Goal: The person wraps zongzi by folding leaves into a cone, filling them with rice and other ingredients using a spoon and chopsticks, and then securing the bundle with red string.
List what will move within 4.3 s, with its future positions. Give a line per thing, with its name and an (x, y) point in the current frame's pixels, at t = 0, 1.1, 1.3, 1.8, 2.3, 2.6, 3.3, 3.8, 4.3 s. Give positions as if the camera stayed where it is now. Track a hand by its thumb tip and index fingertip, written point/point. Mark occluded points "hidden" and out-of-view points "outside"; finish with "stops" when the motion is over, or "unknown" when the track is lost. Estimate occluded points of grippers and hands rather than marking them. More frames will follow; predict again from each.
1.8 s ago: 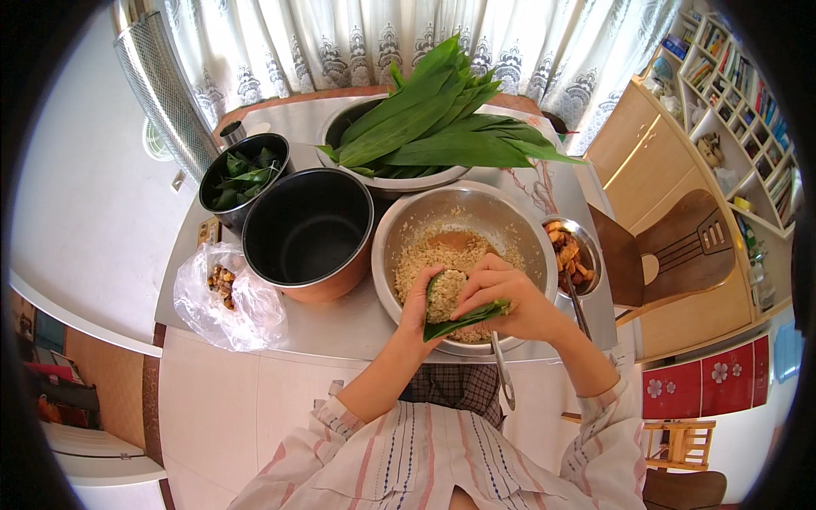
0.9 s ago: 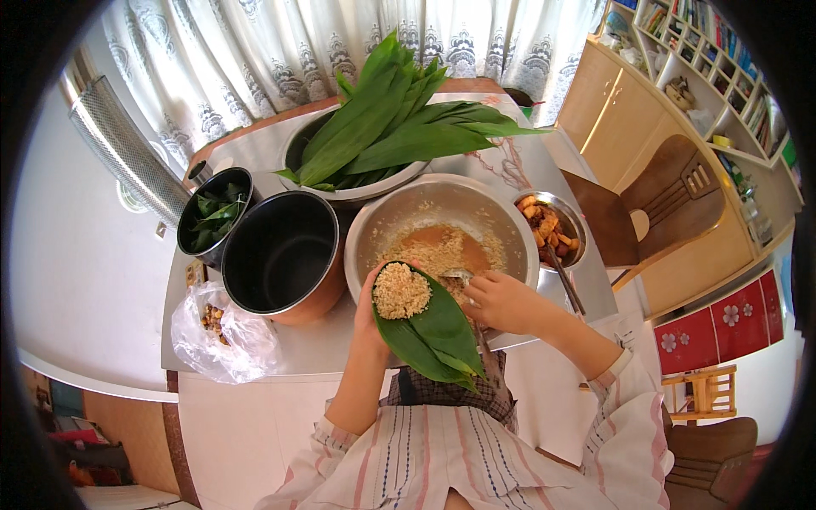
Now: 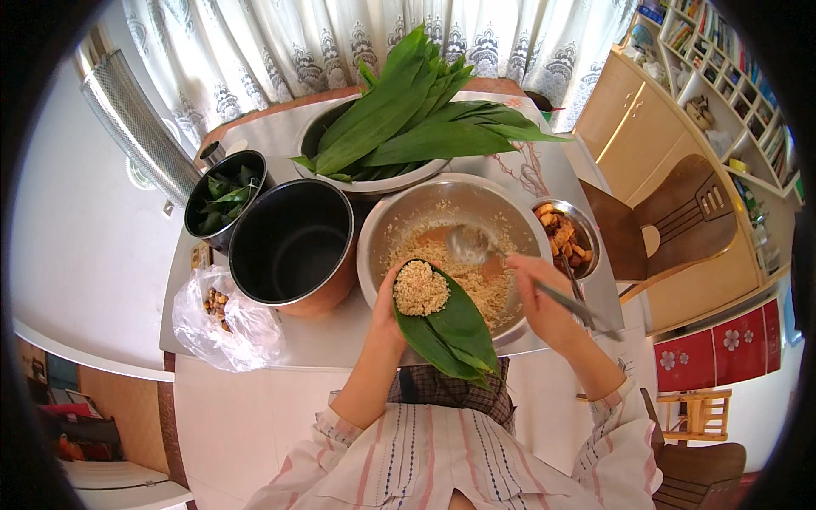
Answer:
rice-filled green leaf cone (zongzi): (439, 317) (447, 316) (447, 318) (444, 315) (452, 312) (456, 308) (431, 305) (446, 322) (446, 331)
long-handled metal ladle: (529, 280) (523, 316) (513, 317) (504, 323) (515, 320) (522, 267) (543, 274) (525, 325) (521, 316)
left hand: (404, 263)/(424, 261) (408, 260)/(430, 255) (408, 262)/(431, 258) (403, 259)/(426, 254) (407, 261)/(431, 256) (409, 259)/(432, 251) (390, 258)/(413, 253) (407, 262)/(432, 261) (418, 263)/(443, 267)
right hand: (514, 276)/(510, 264) (509, 309)/(502, 294) (502, 317)/(494, 306) (499, 334)/(495, 323) (501, 325)/(496, 316) (519, 259)/(506, 265) (540, 279)/(534, 269) (514, 333)/(499, 327) (517, 320)/(502, 313)

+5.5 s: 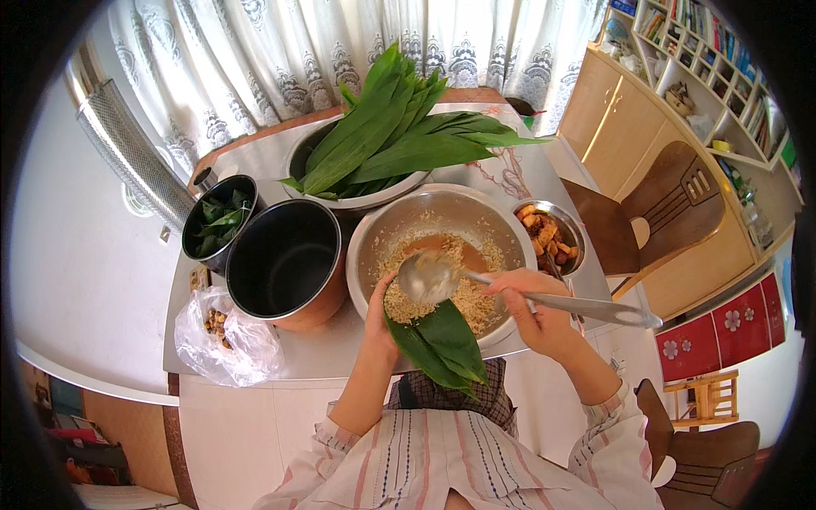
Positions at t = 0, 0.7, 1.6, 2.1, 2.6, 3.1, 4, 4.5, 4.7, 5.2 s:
rice-filled green leaf cone (zongzi): (428, 331) (447, 335) (420, 328) (422, 325) (423, 326) (419, 321) (408, 322) (404, 324) (407, 325) (413, 326)
long-handled metal ladle: (513, 292) (513, 316) (472, 341) stops
left hand: (392, 273)/(415, 271) (409, 272)/(433, 269) (391, 272)/(413, 272) (394, 272)/(412, 268) (393, 271)/(415, 268) (391, 274)/(412, 271) (376, 280)/(392, 265) (368, 276)/(391, 267) (372, 278)/(394, 270) (377, 276)/(398, 269)
right hand: (503, 293)/(496, 288) (503, 310)/(474, 310) (478, 330)/(457, 305) (448, 353)/(437, 335) (450, 355)/(437, 341) (442, 342)/(426, 329) (570, 337)/(575, 336) (578, 325)/(583, 326) (580, 326)/(584, 327) (606, 301)/(604, 305)

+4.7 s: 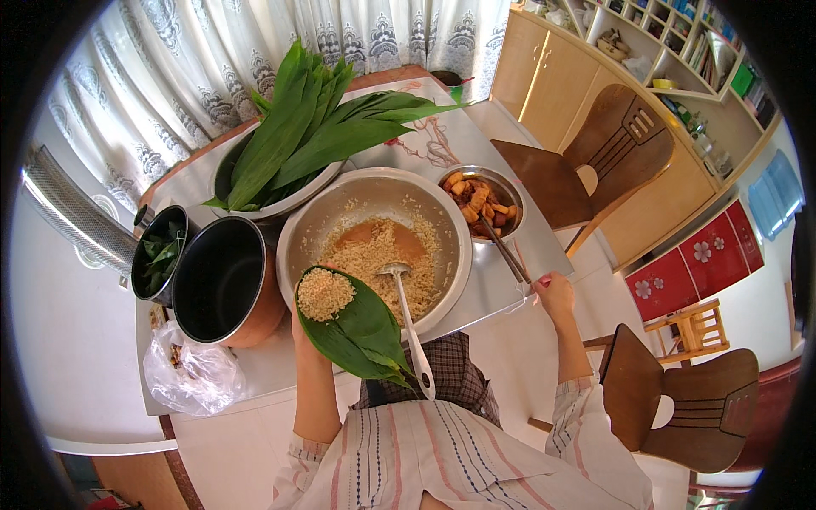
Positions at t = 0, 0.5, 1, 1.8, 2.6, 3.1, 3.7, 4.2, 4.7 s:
rice-filled green leaf cone (zongzi): (347, 320) (353, 320) (355, 323) (356, 340) (353, 329) (350, 323) (361, 335) (351, 341) (369, 332)
tangled pale pink string: (527, 296) (526, 285) (530, 276) (526, 284) stops
thin red string: hidden hidden hidden hidden (512, 181) (546, 193) (490, 340) (489, 322) (489, 322)
left hand: (303, 280)/(322, 268) (307, 278)/(327, 266) (308, 283)/(329, 271) (318, 301)/(330, 283) (304, 287)/(325, 275) (306, 278)/(326, 270) (317, 291)/(338, 280) (307, 298)/(327, 286) (321, 283)/(342, 274)
right hand: (537, 285)/(541, 285) (556, 255)/(556, 259) (556, 293)/(554, 296) (529, 341)/(528, 340) (519, 192)/(514, 179) (555, 187)/(555, 191) (470, 384)/(474, 381) (518, 328)/(529, 312) (408, 339)/(372, 331)

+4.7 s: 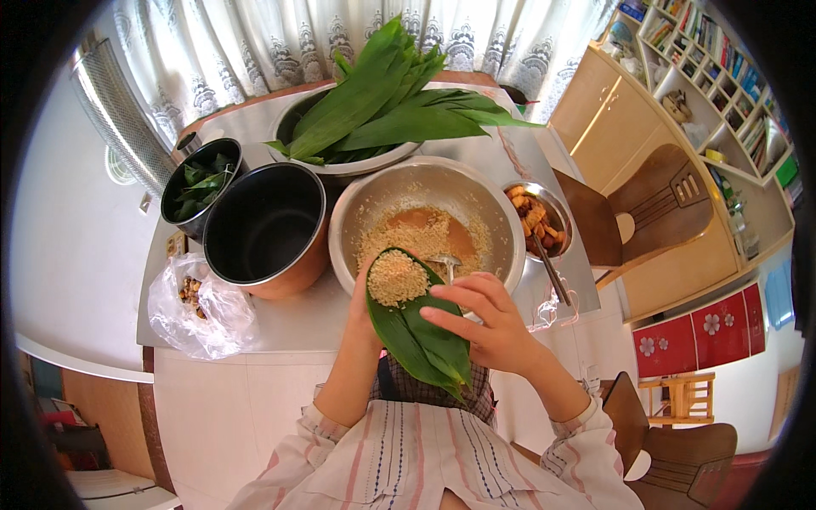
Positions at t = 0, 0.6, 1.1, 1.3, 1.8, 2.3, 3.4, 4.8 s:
rice-filled green leaf cone (zongzi): (413, 314) (406, 294) (405, 282) (412, 272) (421, 234) (419, 229) (451, 238) (457, 226)
left hand: (377, 253)/(402, 251) (373, 238)/(398, 235) (380, 238)/(407, 237) (393, 240)/(416, 235) (404, 232)/(420, 223) (405, 226)/(421, 212) (441, 237)/(453, 232) (448, 233)/(455, 227)
right hand: (456, 329)/(431, 311) (427, 335)/(410, 316) (428, 307)/(411, 292) (419, 287)/(413, 268) (409, 231)/(408, 208) (413, 231)/(436, 217) (443, 208)/(459, 207) (463, 230)/(471, 240)

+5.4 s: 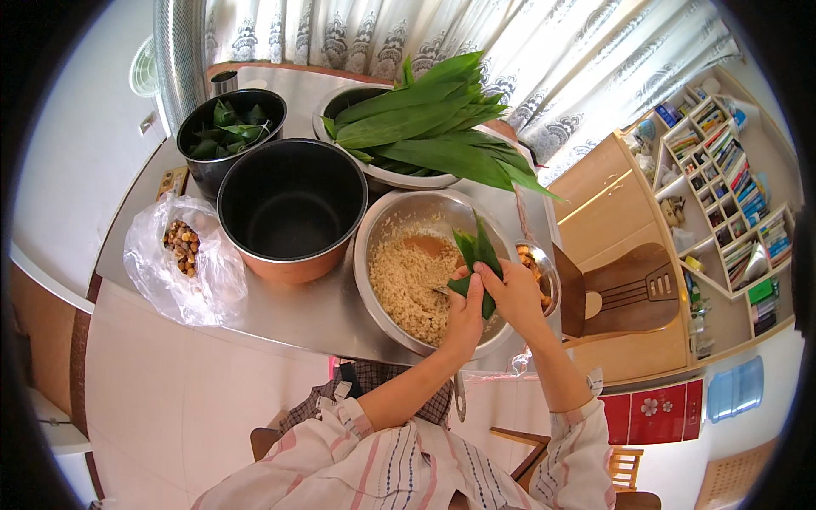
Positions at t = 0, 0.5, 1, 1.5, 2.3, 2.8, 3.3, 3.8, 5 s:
rice-filled green leaf cone (zongzi): (477, 273) (474, 276) (470, 262) (471, 270) (476, 276) (473, 277) (475, 293) (474, 301) (472, 286)
left hand: (471, 277)/(476, 271) (469, 275)/(482, 271) (465, 270)/(477, 262) (466, 275)/(479, 271) (474, 283)/(480, 279) (469, 279)/(482, 285) (483, 304)/(486, 287) (459, 266)/(499, 285) (460, 268)/(481, 275)
right hand: (480, 266)/(483, 273) (475, 264)/(482, 277) (474, 250)/(480, 264) (476, 240)/(478, 272) (484, 271)/(489, 279) (481, 271)/(479, 272) (481, 310)/(477, 277) (496, 317)/(481, 291) (474, 281)/(467, 251)

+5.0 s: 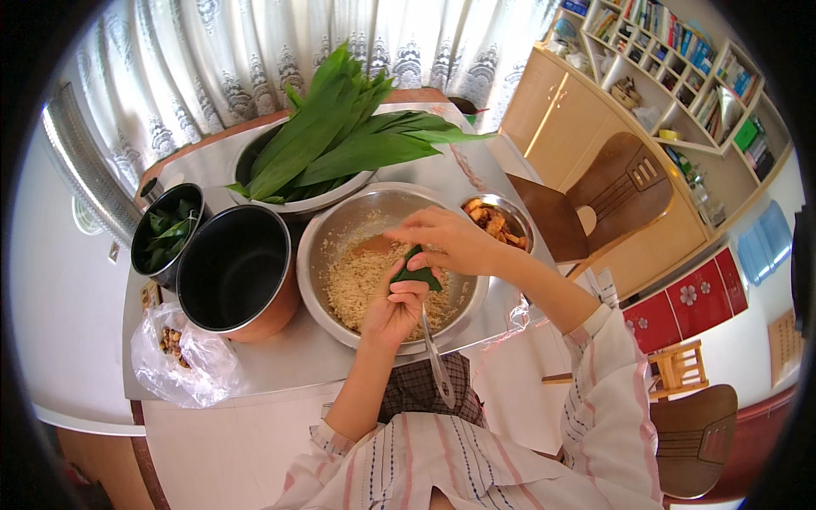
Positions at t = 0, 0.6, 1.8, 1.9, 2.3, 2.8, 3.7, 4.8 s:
rice-filled green leaf cone (zongzi): (416, 270) (399, 271) (384, 283) (389, 283) (388, 262) (393, 270) (401, 264) (385, 271)
thin red string: (493, 342) (493, 342) (452, 202) (442, 189) (462, 259) (478, 306) (482, 341) (475, 261)
left hand: (396, 259)/(421, 256) (391, 260)/(409, 263) (369, 276)/(400, 255) (374, 279)/(403, 249) (368, 259)/(400, 215) (402, 271)/(407, 248) (414, 280)/(382, 243) (394, 292)/(374, 252)
right hand: (414, 265)/(394, 240) (506, 374)/(501, 365) (469, 168)/(460, 180) (444, 154)/(437, 167) (452, 252)/(451, 264) (513, 327)/(508, 328) (538, 370)/(511, 369) (521, 242)/(509, 244)

